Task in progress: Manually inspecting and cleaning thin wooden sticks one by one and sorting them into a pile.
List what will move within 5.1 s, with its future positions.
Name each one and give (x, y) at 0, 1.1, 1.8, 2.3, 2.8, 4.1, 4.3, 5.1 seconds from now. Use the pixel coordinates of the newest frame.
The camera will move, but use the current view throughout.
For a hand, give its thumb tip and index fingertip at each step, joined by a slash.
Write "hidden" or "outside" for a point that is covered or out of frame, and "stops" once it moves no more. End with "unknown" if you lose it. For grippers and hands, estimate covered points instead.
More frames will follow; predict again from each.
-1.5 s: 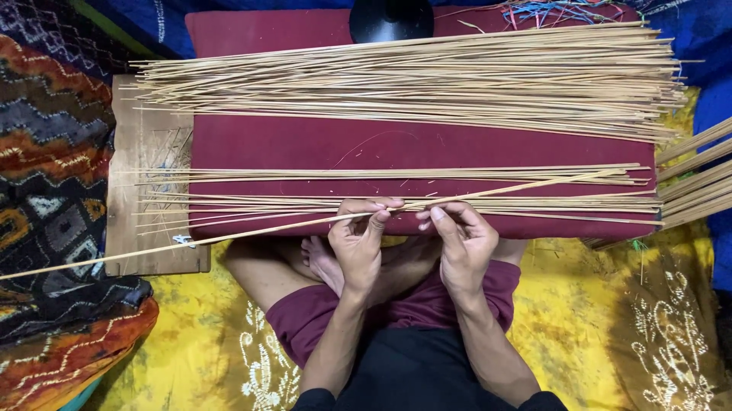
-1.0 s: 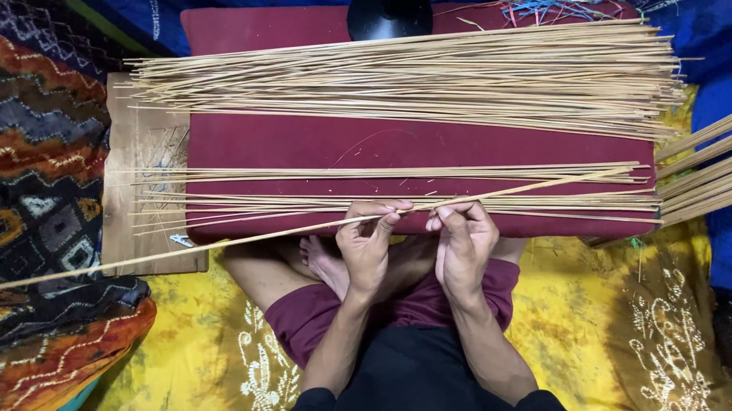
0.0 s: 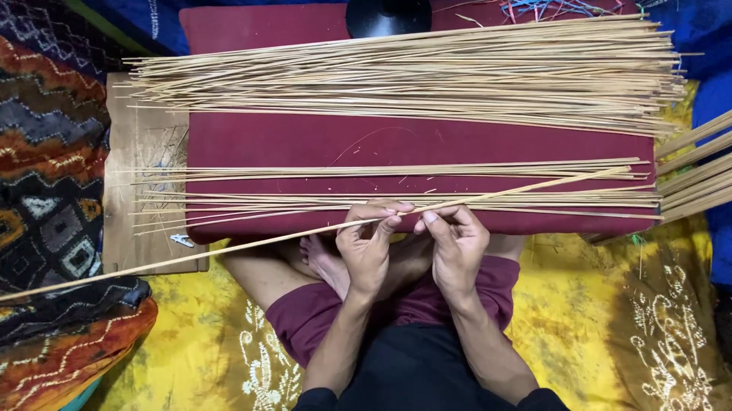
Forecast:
long thin wooden stick: (313, 232) (314, 210) (306, 204) (306, 206) (298, 201) (246, 204) (226, 211) (198, 204)
left hand: (402, 212)/(397, 214) (377, 206)/(376, 210) (364, 198)/(364, 203) (359, 194)/(358, 194) (355, 194)/(354, 196) (388, 193)/(369, 189) stops
right hand: (426, 213)/(426, 214) (439, 219)/(438, 203) (450, 209)/(440, 218) (465, 194)/(456, 201) (446, 211)/(448, 177) (440, 188)/(436, 192) (460, 183)/(449, 188) (458, 189)/(449, 192)

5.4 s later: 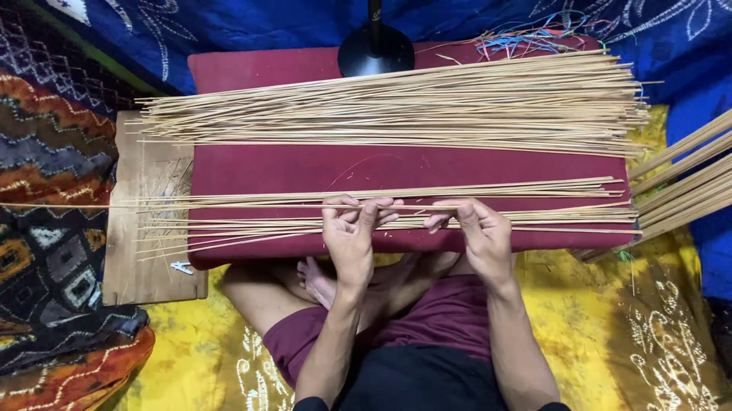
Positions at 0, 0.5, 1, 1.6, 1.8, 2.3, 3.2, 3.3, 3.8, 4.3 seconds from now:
long thin wooden stick: (200, 207) (200, 197) (299, 198) hidden hidden hidden hidden hidden hidden hidden
small bundle of thin wooden sticks: (380, 193) (380, 193) (380, 193) (377, 193) (378, 192) (380, 183) stops
left hand: (369, 203)/(352, 203) (377, 200)/(371, 202) (365, 198)/(374, 192) (320, 207)/(315, 184) (316, 197)/(316, 192) (319, 192)/(316, 187) (319, 189)/(317, 183) (318, 187)/(318, 182) (314, 185)/(316, 179) (310, 184)/(317, 179)
right hand: (456, 200)/(429, 210) (427, 207)/(422, 205) (498, 187)/(507, 194) (534, 200)/(537, 180) (498, 198)/(500, 184) (505, 181)/(503, 175) (501, 181)/(499, 174) (505, 179)/(502, 172) (503, 180)/(500, 172) (500, 188)/(499, 174)

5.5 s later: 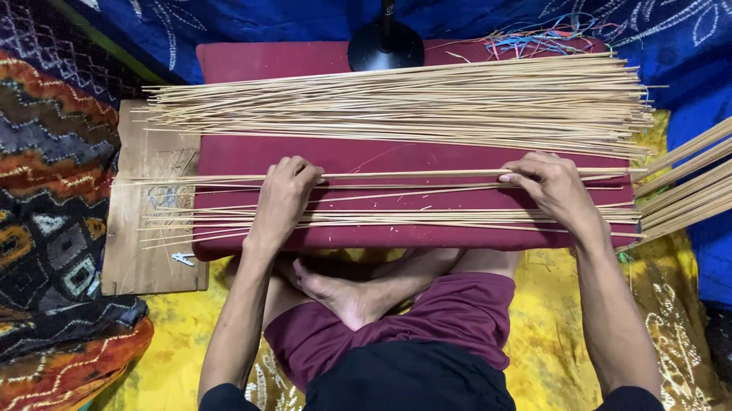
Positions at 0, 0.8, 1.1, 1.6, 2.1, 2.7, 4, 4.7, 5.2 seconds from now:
left hand: (318, 178)/(321, 177) (319, 180)/(320, 171) (320, 181)/(321, 173) (320, 183)/(322, 174) (316, 184)/(324, 173) (333, 203)/(334, 183) (377, 170)/(374, 145) (334, 135)/(336, 137) (287, 140)/(282, 114)
right hand: (507, 179)/(505, 171) (505, 182)/(504, 174) (508, 181)/(507, 173) (509, 179)/(505, 174) (507, 179)/(505, 174) (415, 174)/(413, 168) (473, 135)/(471, 131) (448, 149)/(441, 131) (444, 123)/(444, 119)

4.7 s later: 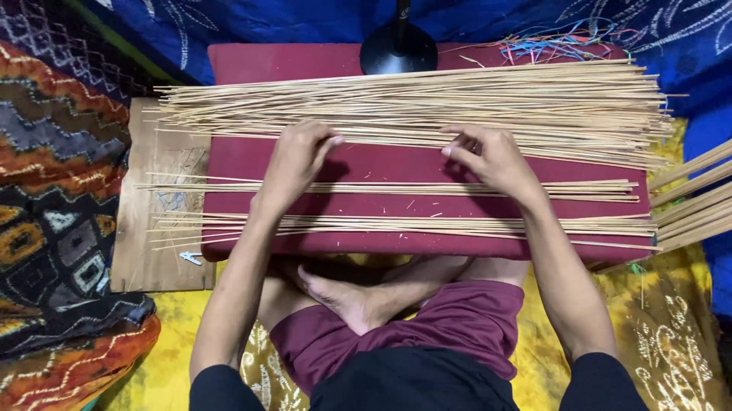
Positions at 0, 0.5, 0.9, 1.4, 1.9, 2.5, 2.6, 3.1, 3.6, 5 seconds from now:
long thin wooden stick: hidden hidden (477, 120) (480, 130) (517, 197) (526, 192) (527, 192) (524, 190) (523, 193) (521, 197)
left hand: (338, 141)/(340, 143) (291, 145)/(287, 119) (271, 117)/(294, 112) (297, 140)/(323, 139) (315, 189)/(335, 192) (348, 190)/(362, 197) (345, 195)/(353, 204) (336, 193)/(347, 203) (335, 201)/(345, 199) (341, 199)/(357, 210)
right hand: (450, 156)/(443, 139) (447, 130)/(446, 127) (493, 116)/(497, 119) (479, 123)/(462, 127) (450, 188)/(434, 198) (452, 187)/(441, 193) (467, 183)/(451, 189) (461, 182)/(446, 189) (463, 185)/(447, 194) (444, 195)/(428, 202)

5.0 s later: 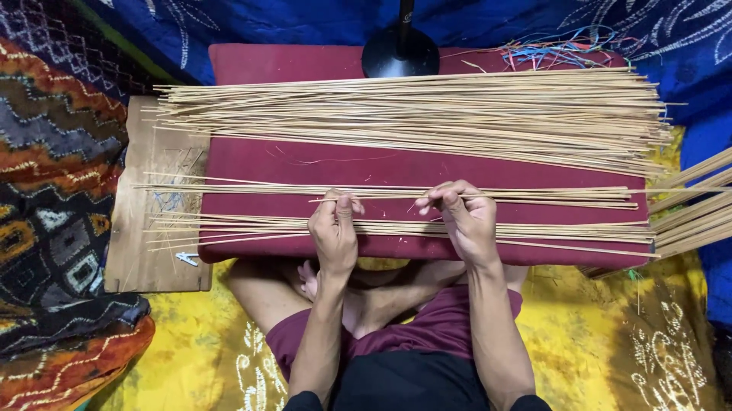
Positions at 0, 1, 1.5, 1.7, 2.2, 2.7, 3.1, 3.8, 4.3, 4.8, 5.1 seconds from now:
long thin wooden stick: (528, 194) (522, 197) (509, 199) (505, 199) (506, 198) (502, 199) (502, 200) (501, 198) (502, 196) (496, 200) (496, 199)
left hand: (346, 194)/(361, 205) (344, 194)/(360, 194) (368, 197)/(379, 198) (361, 197)/(373, 197) (343, 199)/(357, 202) (360, 201)/(368, 201) (363, 201)/(371, 200) (369, 204)/(379, 200) (369, 204)/(380, 205) stops
right hand: (450, 192)/(433, 198) (434, 191)/(414, 192) (423, 196)/(419, 177) (421, 200)/(411, 199) (430, 196)/(419, 199) (434, 198)/(420, 201) (429, 198)/(416, 203) (435, 193)/(422, 200) (435, 196)/(421, 201) (428, 199)/(416, 199) (426, 199)/(415, 199)

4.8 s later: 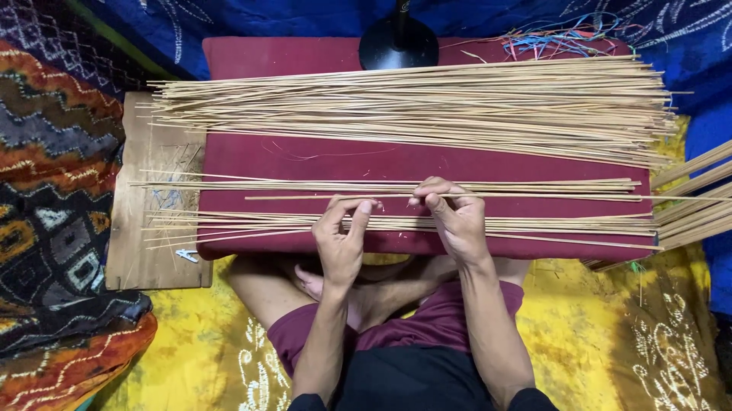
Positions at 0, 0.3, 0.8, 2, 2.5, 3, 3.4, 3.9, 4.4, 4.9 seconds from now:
long thin wooden stick: (496, 195) (497, 194) (496, 199) (485, 200) (485, 197) (484, 198) (479, 198) stops
left hand: (369, 201)/(377, 204) (368, 202)/(374, 207) (354, 201)/(360, 205) (334, 196)/(342, 201) (337, 197)/(344, 200) (358, 197)/(361, 203) (358, 198)/(363, 206) (368, 211)/(376, 223) (278, 203)/(266, 187) (283, 199)/(288, 205)
right hand: (426, 194)/(414, 195) (424, 195)/(414, 195) (396, 210)/(392, 200) (429, 257)/(428, 261) (455, 197)/(440, 184) (454, 193)/(442, 194) (448, 195)/(436, 196) (451, 193)/(439, 194) (462, 188)/(452, 194) (458, 191)/(446, 198)

